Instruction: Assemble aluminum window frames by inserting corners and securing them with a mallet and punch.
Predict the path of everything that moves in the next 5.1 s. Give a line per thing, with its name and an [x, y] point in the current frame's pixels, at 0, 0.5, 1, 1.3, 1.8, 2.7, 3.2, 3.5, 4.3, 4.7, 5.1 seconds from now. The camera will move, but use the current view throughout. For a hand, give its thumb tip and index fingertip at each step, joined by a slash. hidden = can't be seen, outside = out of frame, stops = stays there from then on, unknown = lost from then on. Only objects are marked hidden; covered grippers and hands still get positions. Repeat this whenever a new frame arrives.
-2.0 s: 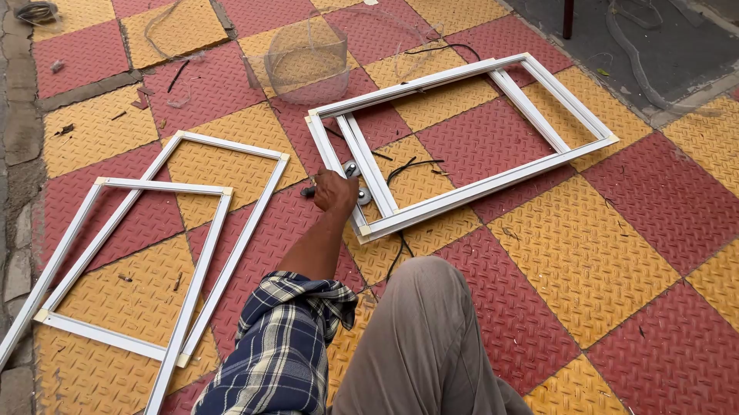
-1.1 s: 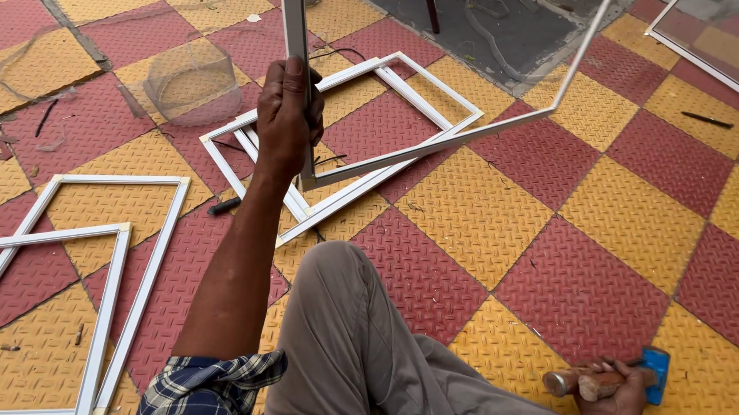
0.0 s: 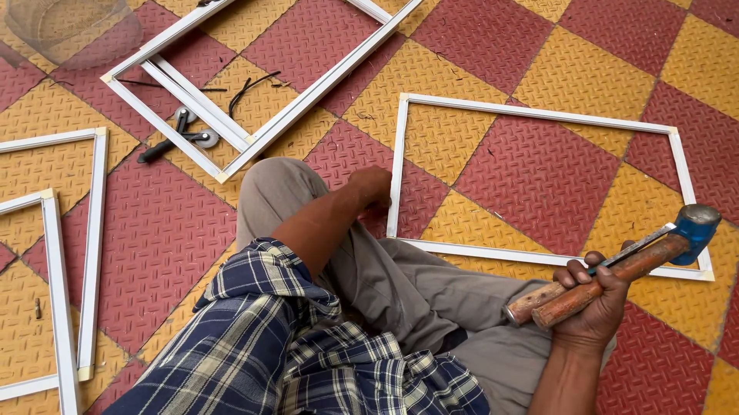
white aluminum window frame: [547, 187] [549, 188] [530, 204] stops
blue-headed hammer with wooden handle: [633, 267] [631, 261] [513, 230] [470, 242] [464, 244] [464, 240] [462, 238] [461, 238] [490, 74] [456, 84] [468, 136]
chisel with wooden handle: [583, 276] [581, 274] [491, 243] [453, 270] [452, 268] [362, 92] [371, 89] [377, 92] [399, 114] [401, 115] [387, 105]
left hand: [382, 206]/[377, 198] [408, 238]/[414, 232] [465, 192]/[464, 200] [438, 269]/[448, 235] [442, 299]/[458, 279] [375, 44]/[360, 59] [384, 49]/[377, 54] [393, 58]/[386, 61] [433, 100]/[409, 98] [432, 105]/[410, 100] [419, 94]/[402, 87]
right hand: [602, 271]/[626, 246] [599, 266]/[622, 237] [495, 244]/[511, 211] [464, 243]/[455, 227] [460, 244]/[436, 230] [456, 242]/[451, 224] [453, 241]/[448, 225] [452, 240]/[448, 224] [465, 101]/[500, 24] [445, 113]/[460, 51] [452, 147]/[481, 98]

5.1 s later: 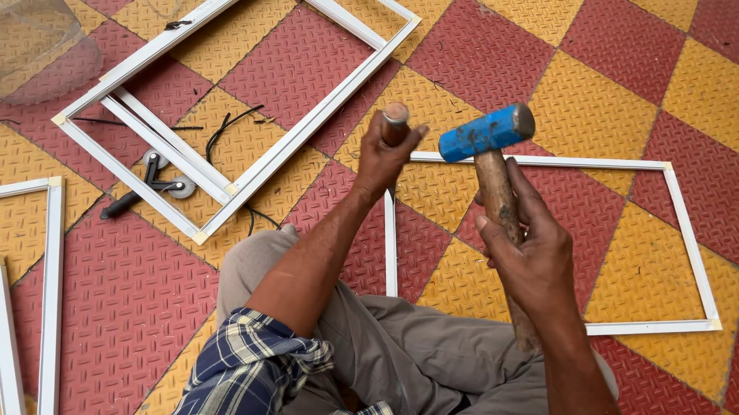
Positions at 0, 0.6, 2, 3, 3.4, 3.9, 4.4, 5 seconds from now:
blue-headed hammer with wooden handle: [499, 207] [442, 329] [570, 169] [452, 325] [449, 330] [453, 323] [528, 263] [526, 251]
chisel with wooden handle: [393, 150] [443, 231] [414, 174] [433, 193] [448, 221] [396, 172] [415, 186] [399, 166]
left hand: [431, 139]/[410, 129] [473, 252]/[475, 228] [452, 167]/[432, 162] [476, 200]/[463, 181] [489, 228]/[479, 207] [430, 155]/[417, 153] [451, 173]/[429, 170] [433, 141]/[417, 144]
right hand: [480, 220]/[514, 162] [433, 311]/[445, 284] [525, 201]/[600, 140] [443, 311]/[463, 286] [438, 309]/[448, 286] [443, 305]/[460, 281] [505, 279]/[556, 224] [505, 265]/[545, 204]

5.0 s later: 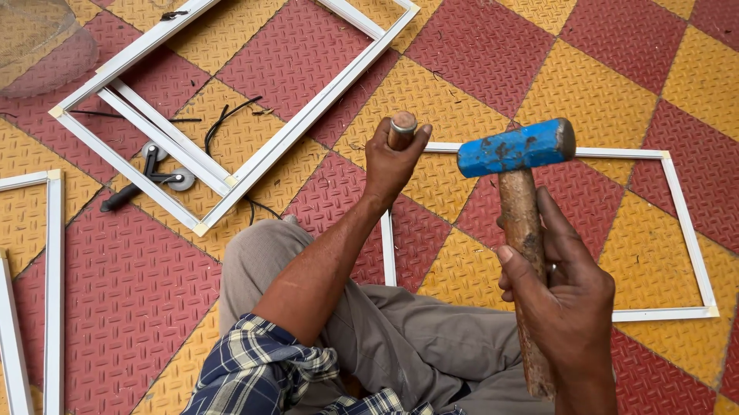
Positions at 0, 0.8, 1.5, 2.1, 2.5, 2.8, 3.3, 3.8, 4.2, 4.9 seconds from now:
white aluminum window frame: [538, 233] [538, 233] [538, 233] [538, 233] [538, 233] [538, 233] [538, 233] [538, 233] [538, 233] [582, 227]
blue-headed hammer with wooden handle: [523, 236] [702, 345] [692, 347] [497, 223] [475, 290] [457, 313] [450, 296] [449, 287] [447, 282] [481, 272]
chisel with wooden handle: [396, 156] [452, 239] [410, 169] [424, 182] [411, 151] [453, 252] [412, 71] [329, 160] [306, 155] [306, 155]
left hand: [430, 129]/[414, 133] [477, 257]/[477, 238] [441, 147]/[428, 146] [456, 173]/[437, 166] [445, 129]/[427, 126] [482, 284]/[481, 259] [467, 82]/[442, 75] [374, 137]/[354, 115] [393, 159]/[381, 140] [424, 152]/[419, 126]
right hand: [502, 251]/[542, 189] outside/[716, 298] [727, 299]/[728, 262] [484, 244]/[521, 187] [465, 279]/[485, 249] [449, 283]/[453, 277] [440, 276]/[455, 262] [440, 273]/[457, 261] [441, 268]/[452, 259] [468, 278]/[487, 246]

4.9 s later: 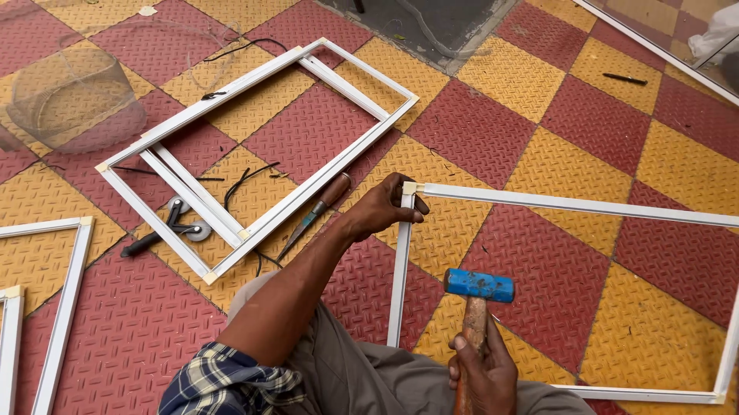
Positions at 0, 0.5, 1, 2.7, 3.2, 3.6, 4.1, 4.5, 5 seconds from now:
white aluminum window frame: [572, 294] [631, 342] [627, 358] outside outside [571, 278] [538, 207] [523, 195] [523, 195]
blue-headed hammer with wooden handle: [473, 334] [591, 276] [527, 277] hidden hidden hidden [582, 301] [540, 273] [437, 257]
left hand: [419, 217]/[415, 194] [439, 272]/[447, 222] [435, 301]/[444, 250] outside/[369, 350] [378, 363]/[361, 342] [418, 244]/[401, 221] [412, 203]/[400, 191] [413, 214]/[398, 205] [402, 234]/[406, 210]
right hand: [460, 339]/[479, 308] [568, 306]/[616, 210] [522, 322]/[517, 234] unknown

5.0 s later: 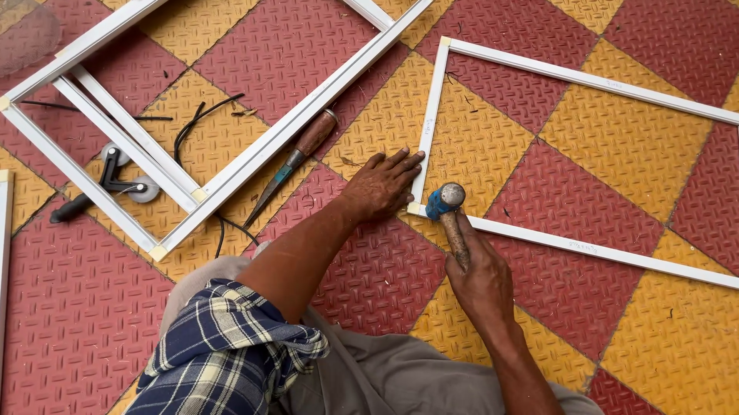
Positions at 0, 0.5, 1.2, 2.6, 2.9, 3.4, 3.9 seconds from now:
blue-headed hammer with wooden handle: [456, 236] [446, 237] [453, 235] [460, 253] [459, 277] [474, 244] [466, 250]
left hand: [410, 197]/[417, 165] [409, 210]/[418, 165] [406, 206]/[414, 166] [401, 196]/[419, 162] [436, 129]/[417, 102] [429, 138]/[426, 108] [429, 138]/[429, 110]
right hand: [450, 255]/[462, 210] [444, 254]/[448, 209] [443, 246]/[456, 203] [446, 257]/[464, 217] [438, 281]/[433, 237] [443, 258]/[424, 230] [440, 259]/[427, 224]

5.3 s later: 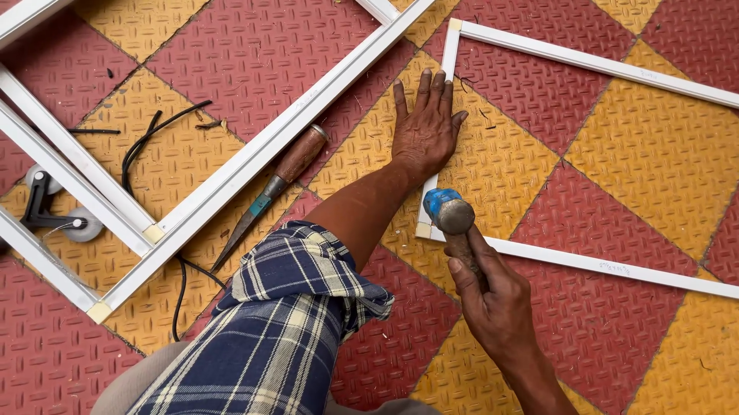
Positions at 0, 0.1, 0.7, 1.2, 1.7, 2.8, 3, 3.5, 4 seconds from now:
white aluminum window frame: [612, 167] [612, 167] [612, 167] [612, 167] [612, 167] [722, 164] outside [640, 328] [613, 317]
blue-headed hammer with wooden handle: [468, 259] [459, 259] [463, 258] [478, 268] [487, 299] [433, 383] stops
left hand: [462, 113]/[446, 82] [462, 114]/[446, 81] [460, 113]/[446, 80] [458, 110]/[445, 80] [463, 110]/[442, 79] [504, 71]/[483, 76] [543, 134]/[521, 123] [365, 295]/[375, 245] [363, 255]/[337, 245]
right hand: [451, 259]/[465, 220] [449, 259]/[462, 223] [450, 261]/[463, 224] [461, 272]/[473, 233] [472, 308]/[475, 256] [545, 330]/[561, 300] [715, 382]/[684, 327] outside outside

